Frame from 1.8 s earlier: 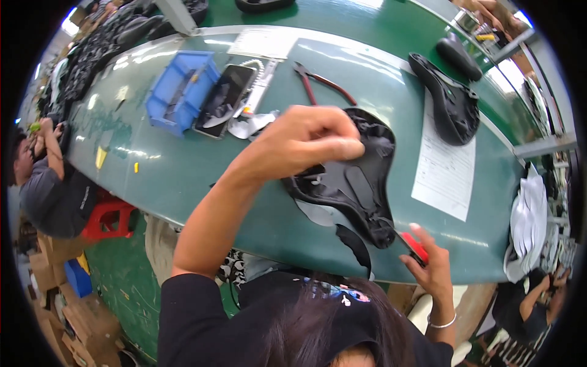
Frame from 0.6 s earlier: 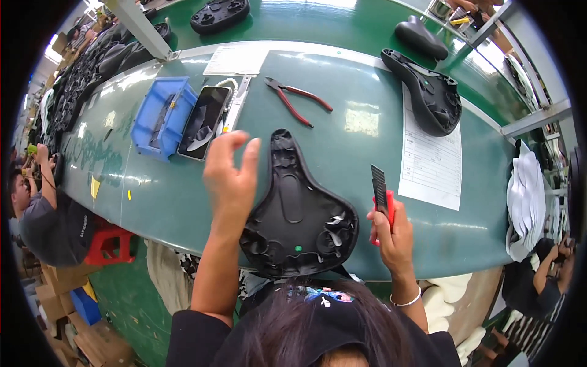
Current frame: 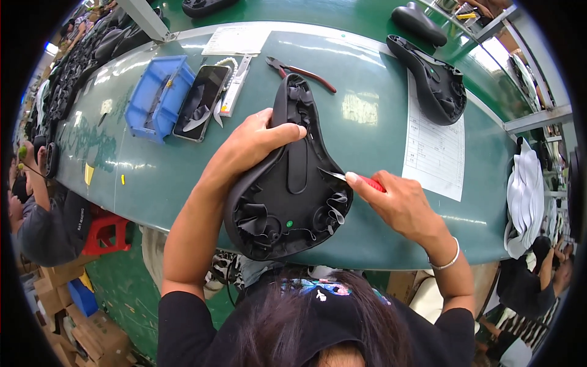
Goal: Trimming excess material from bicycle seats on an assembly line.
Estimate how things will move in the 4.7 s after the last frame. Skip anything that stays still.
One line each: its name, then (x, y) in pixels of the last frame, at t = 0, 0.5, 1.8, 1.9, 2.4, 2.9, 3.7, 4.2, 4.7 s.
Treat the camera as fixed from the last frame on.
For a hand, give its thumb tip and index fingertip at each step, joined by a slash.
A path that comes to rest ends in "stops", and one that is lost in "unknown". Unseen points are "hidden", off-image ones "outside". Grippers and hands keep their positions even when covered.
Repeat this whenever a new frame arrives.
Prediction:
red utility knife: (365, 183) (367, 243) (357, 216) (365, 196) (375, 153) (394, 203) (388, 246) (370, 198) (384, 231)
black bicycle seat: (290, 183) (278, 206) (286, 199) (293, 195) (310, 179) (326, 217) (324, 227) (325, 214) (319, 240)
black and white trim strip: hidden hidden (274, 161) (340, 131) (276, 127) (136, 166) (312, 129) (315, 257) (184, 233)
left hand: (303, 129)/(298, 130) (248, 166)/(251, 161) (283, 132)/(288, 133) (330, 146)/(317, 135) (249, 111)/(284, 113) (79, 146)/(90, 163) (291, 87)/(296, 112) (335, 265)/(315, 248) (106, 244)/(132, 234)
right hand: (374, 198)/(352, 175) (365, 255)/(375, 221) (359, 235)/(362, 201) (368, 213)/(368, 178) (389, 168)/(372, 142) (407, 222)/(391, 191) (386, 264)/(396, 230) (390, 222)/(370, 189) (389, 250)/(373, 218)

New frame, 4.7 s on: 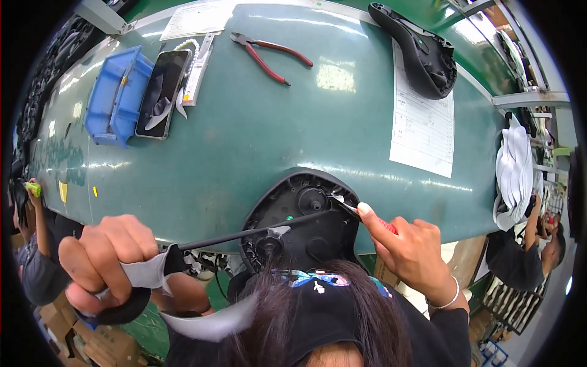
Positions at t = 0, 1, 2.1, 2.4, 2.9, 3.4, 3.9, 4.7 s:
red utility knife: (374, 220) (379, 224) (380, 151) (376, 155) (399, 135) (375, 188) (366, 189) (374, 190)
black bicycle seat: (305, 225) outside stops
black bicycle seat: outside outside outside hidden (314, 121) (303, 175) (288, 173) (265, 206)
black and white trim strip: (156, 271) (154, 245) hidden hidden hidden hidden hidden hidden
left hand: (85, 311)/(105, 282) (147, 261)/(141, 247) outside outside (338, 192)/(325, 185) (296, 115)/(292, 122) (286, 109)/(280, 113) (320, 183)/(294, 167)
right hand: (381, 238)/(361, 208) (363, 241)/(365, 201) (372, 152)/(373, 150) (368, 153)/(370, 152) (388, 141)/(386, 139) (367, 200)/(379, 170) (369, 205)/(361, 178) (370, 208)/(388, 169)

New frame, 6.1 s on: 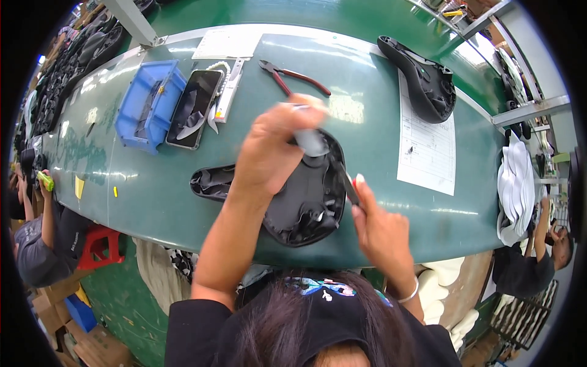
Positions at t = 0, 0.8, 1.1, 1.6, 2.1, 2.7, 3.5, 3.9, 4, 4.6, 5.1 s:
red utility knife: (352, 192) (365, 161) (377, 198) (385, 226) (431, 208) (439, 127) (365, 224) (400, 202) (387, 192) (378, 186) (375, 188)
black bicycle seat: (289, 191) (319, 211) (317, 211) (321, 220) (311, 172) outside stops
black bicycle seat: (423, 82) (423, 82) (423, 82) (423, 82) (423, 82) (428, 81) (336, 163) (315, 187) (315, 187) (309, 192) (308, 191)
black and white trim strip: (310, 141) (255, 178) (222, 149) (303, 94) (276, 123) (205, 231) (212, 244) hidden hidden hidden hidden
left hand: (300, 122)/(312, 131) (214, 157)/(246, 174) (235, 140)/(239, 156) (264, 44)/(291, 62) (283, 118)/(284, 125) (198, 242)/(181, 238) (216, 209)/(214, 208) (285, 154)/(268, 150) (329, 152)/(304, 155) (345, 177)/(326, 186) (332, 196)/(304, 196)
right hand: (357, 211)/(361, 176) (384, 167)/(359, 150) (397, 217)/(382, 187) (386, 242)/(392, 212) (419, 211)/(429, 197) (432, 125)/(436, 117) (351, 240)/(355, 224) (386, 205)/(391, 191) (382, 196)/(386, 183) (381, 208)/(372, 173) (379, 208)/(367, 175)

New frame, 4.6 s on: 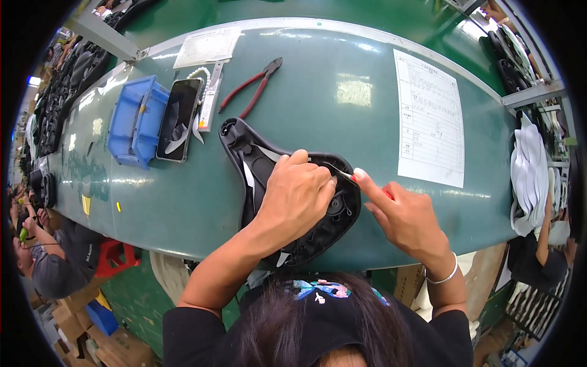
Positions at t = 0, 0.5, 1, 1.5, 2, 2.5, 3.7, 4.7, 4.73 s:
red utility knife: (371, 186) (367, 189) (369, 215) (363, 194) (364, 215) (358, 198) (399, 185) (426, 125) (436, 122)
black bicycle seat: (293, 200) (291, 200) (293, 203) (290, 202) (296, 208) (292, 172) (316, 200) (299, 185) (302, 180)
black and white trim strip: hidden (327, 192) (301, 177) (318, 178) (269, 170) (310, 100) (241, 132) stops
black and white trim strip: hidden hidden hidden hidden hidden hidden hidden (395, 141) (408, 139)
left hand: (332, 180)/(312, 191) (318, 203)/(289, 204) (291, 157)/(284, 166) (329, 175)/(310, 184) (270, 147)/(277, 167) (316, 96)/(303, 108) (292, 212)/(279, 187) (302, 217)/(282, 185) (301, 215)/(284, 184)
right hand: (377, 209)/(362, 174) (373, 210)/(356, 178) (369, 236)/(374, 201) (370, 222)/(364, 187) (365, 233)/(373, 197) (365, 217)/(372, 183) (399, 194)/(390, 164) (406, 151)/(423, 124) (419, 142)/(433, 122)

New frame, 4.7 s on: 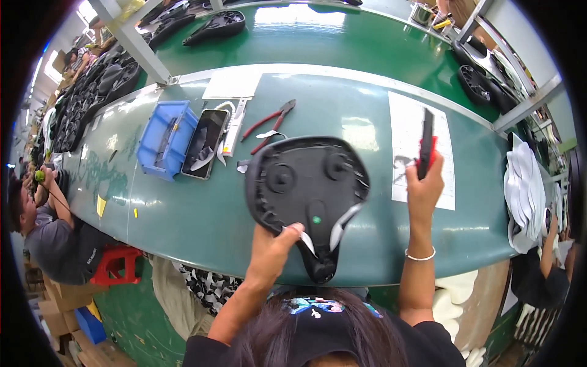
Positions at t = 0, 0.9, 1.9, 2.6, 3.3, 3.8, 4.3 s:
red utility knife: (426, 150) (419, 169) (387, 162) (428, 107) (451, 99) (396, 142) (261, 199)
black bicycle seat: (309, 195) (338, 183) (343, 182) (334, 30) stops
black bicycle seat: (475, 84) (475, 84) (475, 84) (475, 84) (438, 62) (334, 79) (334, 79)
black and white trim strip: (402, 167) (360, 168) (286, 222) hidden hidden hidden hidden
left hand: (307, 228)/(293, 202) (359, 158)/(355, 166) (266, 239)/(269, 229) (360, 164)/(354, 157) (342, 141)/(340, 143) (352, 175)/(348, 155) (244, 181)/(257, 179)
right hand: (412, 169)/(424, 150) (414, 178)/(427, 151) (371, 177)/(377, 160) (416, 103)/(419, 102) (444, 95)/(447, 94) (383, 142)/(386, 139) (265, 126)/(267, 115)

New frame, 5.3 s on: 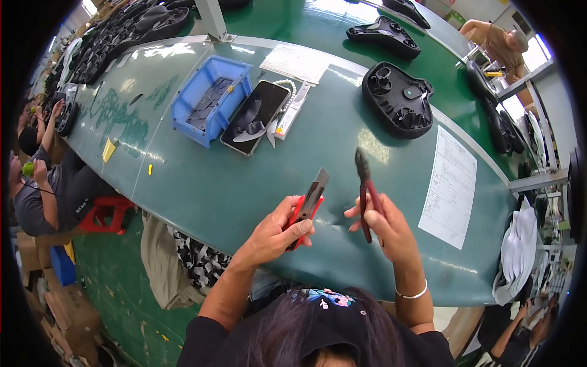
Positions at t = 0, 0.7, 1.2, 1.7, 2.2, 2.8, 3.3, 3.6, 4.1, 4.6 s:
red utility knife: (305, 210) (300, 213) (299, 212) (266, 205) (272, 187) (434, 125) (394, 185) (407, 205) (396, 218) (396, 221)
red-handled cutting pliers: (367, 191) (345, 211) (341, 212) (278, 132) (327, 112) (343, 119) stops
black bicycle seat: (398, 99) (398, 99) (398, 99) (398, 99) (398, 99) (399, 95) (333, 215) (331, 218) (335, 216) (340, 218)
left hand: (310, 221)/(313, 203) (304, 223)/(305, 208) (301, 221)/(304, 210) (271, 197)/(276, 193) (269, 170)/(284, 172) (354, 162)/(352, 160) (299, 166)/(274, 141) (374, 205)/(359, 202) (372, 204)/(357, 209) (366, 206)/(353, 212)
right hand: (367, 213)/(358, 204) (344, 229)/(352, 216) (338, 234)/(348, 226) (279, 157)/(288, 146) (321, 130)/(334, 114) (423, 123)/(426, 127) (381, 197)/(386, 185) (400, 222)/(409, 196) (395, 242)/(403, 212) (396, 244)/(402, 215)

